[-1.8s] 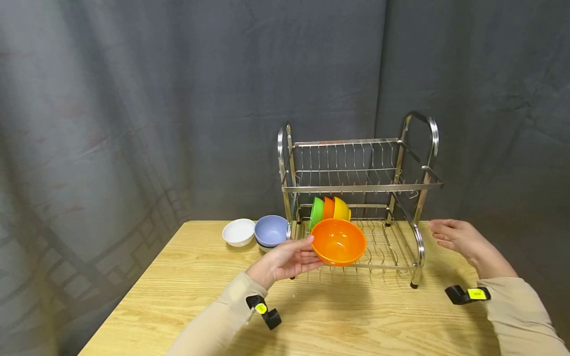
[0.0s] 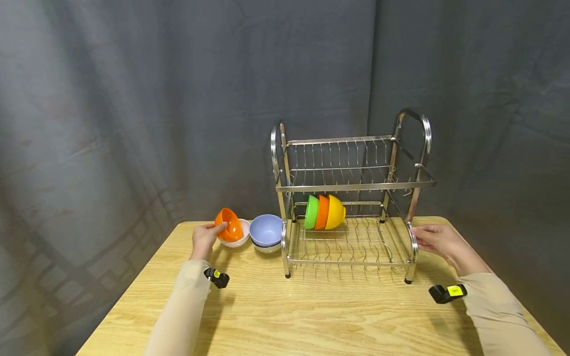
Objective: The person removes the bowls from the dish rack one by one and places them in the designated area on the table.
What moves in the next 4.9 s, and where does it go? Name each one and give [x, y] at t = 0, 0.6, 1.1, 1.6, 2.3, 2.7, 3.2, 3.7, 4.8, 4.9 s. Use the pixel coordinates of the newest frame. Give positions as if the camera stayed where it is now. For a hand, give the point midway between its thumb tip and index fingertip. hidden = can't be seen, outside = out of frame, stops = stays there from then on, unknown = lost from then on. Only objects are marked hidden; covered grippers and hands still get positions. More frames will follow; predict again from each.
right hand: [415, 235] [414, 235] [414, 235] [414, 235] [416, 235] [420, 231] [367, 212] [338, 209] [362, 212] [365, 216]

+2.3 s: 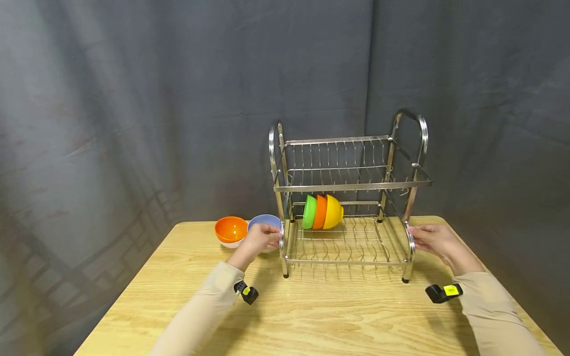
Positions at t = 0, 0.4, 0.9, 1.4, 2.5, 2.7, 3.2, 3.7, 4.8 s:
yellow plastic bowl: [334, 212] [334, 212] [334, 212] [332, 212] [340, 212] [342, 217] [344, 238] [346, 237] [334, 234]
left hand: [284, 237] [284, 239] [283, 240] [284, 240] [285, 240] [284, 240] [284, 241] [285, 218] [319, 238]
right hand: [413, 234] [417, 230] [365, 212] [336, 209] [360, 212] [363, 216] [369, 239] [370, 239] [412, 218]

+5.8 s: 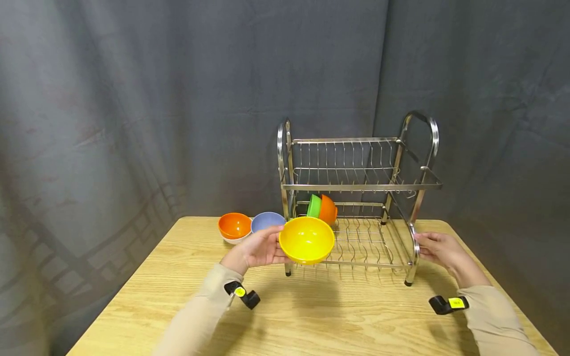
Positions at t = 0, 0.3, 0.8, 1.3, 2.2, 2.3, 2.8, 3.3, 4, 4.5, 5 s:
yellow plastic bowl: [306, 240] [264, 245] [258, 259] [263, 263] [260, 264] [260, 264] [265, 267] stops
left hand: [291, 235] [252, 239] [246, 255] [249, 259] [247, 261] [247, 261] [250, 234] [287, 232] [289, 235] stops

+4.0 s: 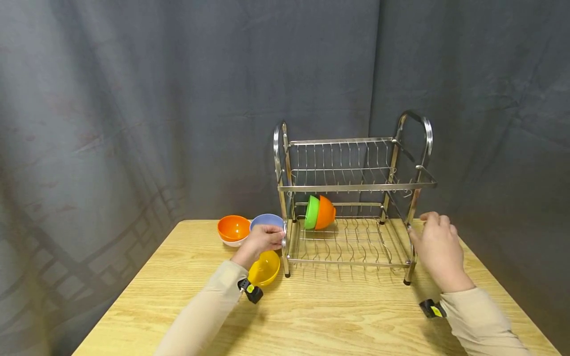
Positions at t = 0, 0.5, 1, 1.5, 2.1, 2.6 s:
orange plastic bowl: [326, 212] [326, 212] [324, 211] [335, 210] [341, 224] [345, 233]
right hand: [413, 227] [338, 214] [326, 215] [341, 208] [362, 224] [368, 236]

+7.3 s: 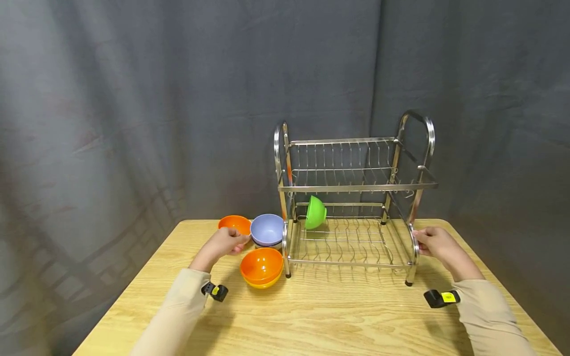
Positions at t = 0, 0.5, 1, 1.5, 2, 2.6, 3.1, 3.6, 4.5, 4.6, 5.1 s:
green plastic bowl: [315, 213] [315, 213] [315, 213] [315, 213] [314, 212] [318, 211] [337, 210] [352, 233] [347, 238] stops
left hand: [250, 245] [287, 237] [287, 238] [288, 239] [288, 239] [288, 239] [288, 239] [288, 239] [317, 236] [324, 241] [330, 243]
right hand: [422, 237] [422, 237] [399, 224] [327, 214] [316, 212] [323, 210] [356, 208] [374, 231] [370, 238] stops

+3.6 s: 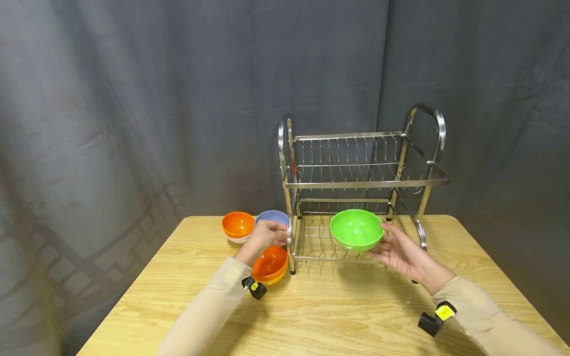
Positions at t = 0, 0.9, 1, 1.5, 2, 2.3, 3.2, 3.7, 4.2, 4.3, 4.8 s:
green plastic bowl: [357, 230] [353, 235] [353, 237] [353, 239] [347, 236] [343, 237] [224, 234] [221, 256] [225, 263] [225, 262] hidden
left hand: [292, 236] [321, 233] [329, 239] [334, 241] [328, 239] [325, 240] [211, 234] [205, 259] [210, 265] [211, 265] unknown
right hand: [380, 228] [376, 236] [376, 236] [376, 235] [437, 219] [431, 227] stops

